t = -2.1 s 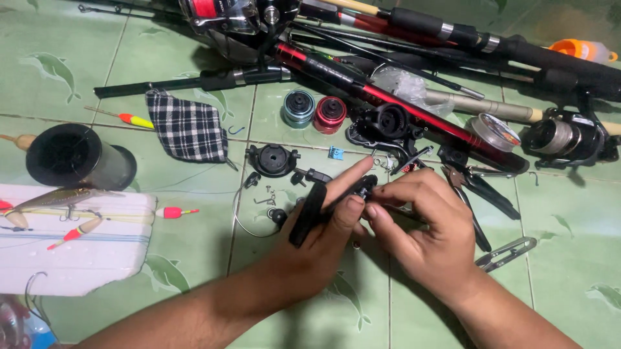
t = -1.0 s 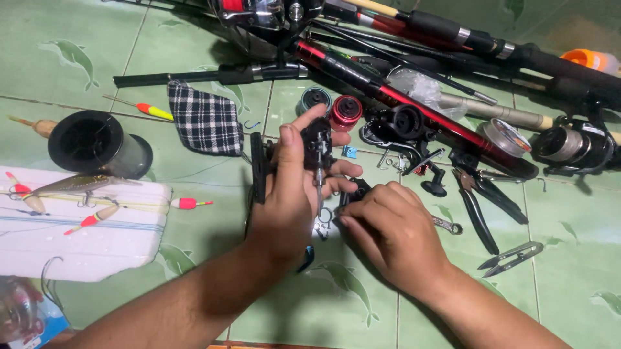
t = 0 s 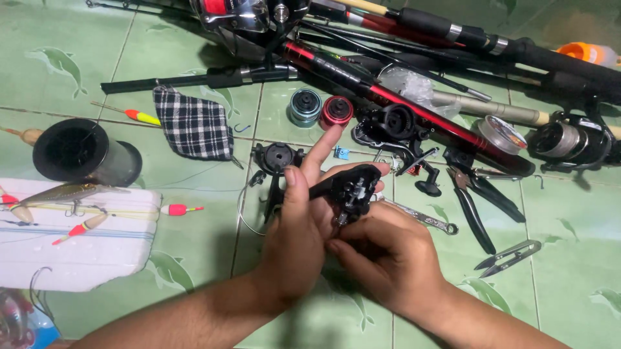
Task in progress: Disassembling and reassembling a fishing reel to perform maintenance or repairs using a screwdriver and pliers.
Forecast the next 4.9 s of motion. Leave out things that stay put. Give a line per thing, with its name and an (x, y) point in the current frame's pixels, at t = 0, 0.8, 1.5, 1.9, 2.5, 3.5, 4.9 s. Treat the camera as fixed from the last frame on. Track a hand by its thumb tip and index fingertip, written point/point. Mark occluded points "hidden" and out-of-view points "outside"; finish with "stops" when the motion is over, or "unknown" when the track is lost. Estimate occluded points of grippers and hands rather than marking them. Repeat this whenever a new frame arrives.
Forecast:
black reel body: (351, 189) (360, 207) (366, 215) (371, 208) (295, 139) (311, 143) (278, 205)
thin steel main shaft: (340, 222) (341, 237) (343, 248) (340, 235) (336, 218) (319, 211) (340, 193)
small metal pinion gear: hidden hidden hidden hidden (344, 235) (332, 228) (361, 206)
left hand: (286, 168)/(339, 128) (292, 195)/(304, 122) (317, 224)/(316, 122) (357, 229)/(358, 141) (306, 143)/(280, 77) (338, 160)/(308, 147) (307, 149)/(320, 138)
right hand: (337, 248)/(341, 245) (336, 259)/(343, 256) (334, 271)/(347, 277) (343, 265)/(356, 273) (350, 255)/(358, 262) (341, 243)/(351, 247) (370, 213)/(375, 215)

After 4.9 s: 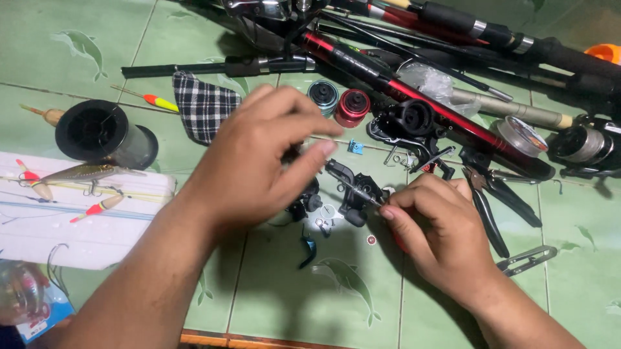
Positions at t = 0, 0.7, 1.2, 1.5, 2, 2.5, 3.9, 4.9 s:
thin steel main shaft: (355, 190) (356, 195) (322, 153) (318, 179) (320, 195) (322, 212) stops
small metal pinion gear: (376, 204) (381, 206) (354, 216) (336, 227) (339, 229) (335, 228) (332, 221) (332, 221)
left hand: (327, 144)/(340, 133) (358, 203)/(355, 199) (310, 140)/(307, 140) (336, 182)/(319, 183) (346, 195)/(340, 181) (238, 118)/(233, 117) (179, 13)/(213, 11) (266, 133)/(263, 127)
right hand: (384, 211)/(389, 213) (376, 219)/(382, 204) (355, 228)/(361, 216) (333, 241)/(345, 225) (337, 243)/(349, 232) (339, 246)/(347, 229) (355, 231)/(360, 218) (361, 240)/(362, 213)

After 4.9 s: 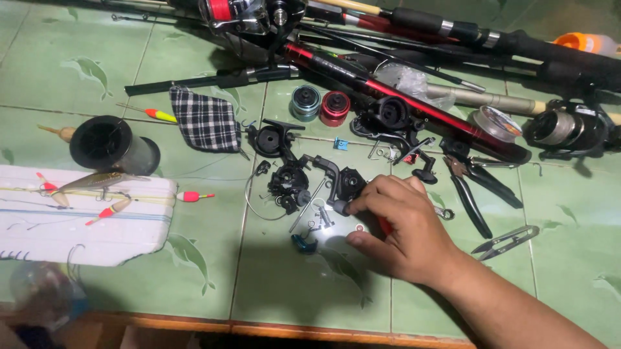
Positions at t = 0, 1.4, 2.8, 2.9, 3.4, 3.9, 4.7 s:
black reel rotor: (269, 141) (269, 141) (330, 168) (356, 186) (357, 195) (361, 194) (367, 184)
left hand: (262, 148)/(260, 142) (244, 155)/(241, 130) (310, 186)/(318, 167) (330, 209)/(337, 188) (329, 184)/(337, 169) (329, 176)/(341, 179) (251, 154)/(253, 145)
right hand: (348, 239)/(349, 214) (344, 232)/(347, 221) (358, 222)/(373, 173) (364, 218)/(392, 161) (371, 219)/(379, 176) (388, 195)/(373, 183) (391, 187)/(377, 176)

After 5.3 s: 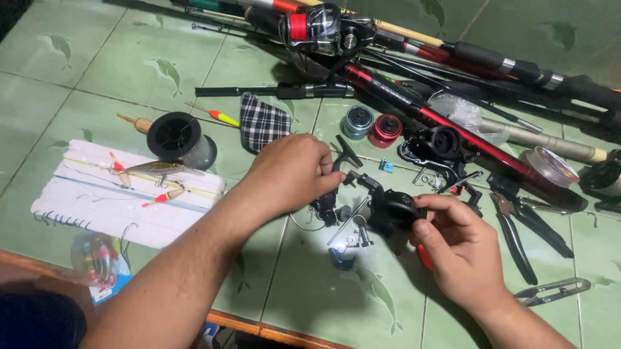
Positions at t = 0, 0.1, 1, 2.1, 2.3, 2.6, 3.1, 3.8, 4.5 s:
black reel body: (326, 193) (326, 193) (337, 168) (333, 176) (334, 177) stops
black reel rotor: (400, 208) (399, 208) (401, 207) (408, 197) (409, 198) (405, 199) (401, 201) (400, 204) (396, 205)
left hand: (333, 179)/(316, 179) (334, 178)/(317, 178) (340, 140)/(327, 148) (343, 150)/(329, 158) (344, 151)/(330, 158) (347, 155)/(333, 161) (346, 154)/(333, 160) (346, 156)/(335, 160) (348, 154)/(338, 158)
right hand: (419, 230)/(415, 204) (418, 230)/(414, 204) (418, 232)/(417, 203) (411, 223)/(426, 199) (412, 226)/(425, 200) (409, 226)/(424, 202) (404, 232)/(418, 206) (403, 234)/(416, 208) (400, 237)/(414, 211)

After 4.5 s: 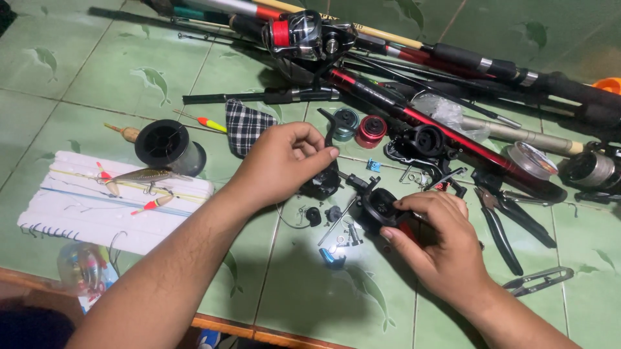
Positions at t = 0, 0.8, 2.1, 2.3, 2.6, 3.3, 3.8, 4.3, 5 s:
black reel body: (323, 180) (342, 174) (341, 172) (338, 179) (336, 179) (310, 154) stops
black reel rotor: (381, 205) (392, 202) (379, 203) (381, 202) (376, 201) (375, 199) (376, 200) (389, 190) (389, 190)
bail wire with black arms: (284, 219) (284, 219) (284, 219) (284, 219) (284, 219) (284, 219) (270, 230) (350, 230) (393, 241)
left hand: (332, 156)/(323, 160) (330, 152)/(334, 146) (343, 175)/(347, 159) (333, 172)/(337, 160) (333, 174)/(333, 161) (298, 168)/(285, 163) (294, 189)/(285, 188) (364, 223)/(366, 211) (384, 261)/(396, 238)
right hand: (386, 235)/(398, 209) (387, 231)/(404, 215) (385, 234)/(393, 210) (386, 231)/(393, 207) (386, 230)/(390, 204) (385, 231)/(389, 201) (387, 229)/(396, 197) (394, 257)/(410, 217) (400, 252)/(404, 238)

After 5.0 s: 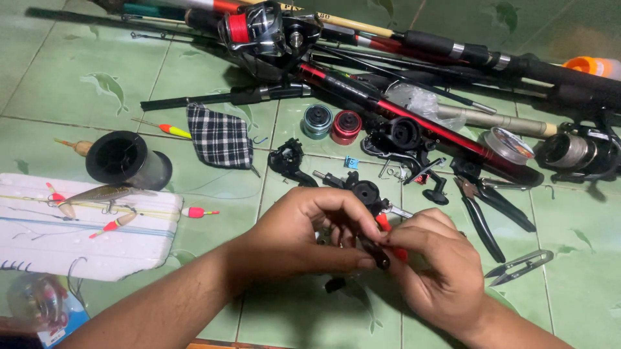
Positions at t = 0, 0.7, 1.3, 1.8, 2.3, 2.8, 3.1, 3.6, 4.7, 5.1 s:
bail wire with black arms: (369, 254) (317, 220) (321, 221) (336, 229) (336, 227) (340, 231) (341, 231) (344, 235) (343, 224) (351, 231)
red-handled screwdriver: (387, 228) (389, 232) (449, 210) (442, 228) (428, 233) (417, 232) (421, 244) (419, 264) (415, 232) (385, 236)
left hand: (364, 267)/(375, 243) (327, 192)/(339, 173) (335, 200)/(349, 188) (346, 221)/(358, 207) (345, 221)/(353, 206) (349, 230)/(354, 217) (348, 226)/(356, 219) (349, 229)/(354, 232) (351, 224)/(357, 212) (356, 236)/(362, 227)
right hand: (381, 254)/(384, 241) (389, 253)/(405, 233) (480, 202)/(472, 202) (481, 233)/(471, 215) (445, 237)/(451, 227) (427, 226)/(424, 214) (431, 243)/(444, 228) (418, 283)/(428, 279) (428, 210)/(402, 202) (393, 235)/(383, 259)

